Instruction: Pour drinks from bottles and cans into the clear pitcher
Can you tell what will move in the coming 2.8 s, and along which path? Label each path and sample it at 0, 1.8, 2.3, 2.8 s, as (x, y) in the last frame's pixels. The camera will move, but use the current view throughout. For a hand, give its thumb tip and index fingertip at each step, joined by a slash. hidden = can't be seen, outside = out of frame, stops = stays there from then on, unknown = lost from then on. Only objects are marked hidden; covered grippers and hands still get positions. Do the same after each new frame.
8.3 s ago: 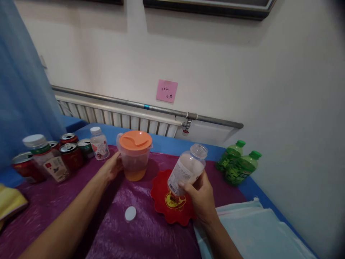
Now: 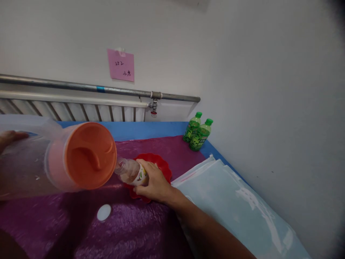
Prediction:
clear bottle with white label: (131, 172) (148, 173) (158, 192) (157, 210)
white bottle cap: (104, 212) (104, 212) (104, 215) (124, 189)
right hand: (135, 190)/(134, 161) (145, 180)/(147, 155) (142, 198)/(147, 159) (151, 212)/(150, 174)

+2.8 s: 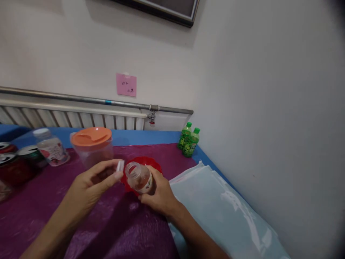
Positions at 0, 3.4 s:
clear bottle with white label: (141, 178) (185, 153)
white bottle cap: (120, 167) (193, 140)
left hand: (124, 172)/(122, 162) (29, 178)/(18, 169)
right hand: (140, 196)/(141, 166) (131, 199)/(133, 174)

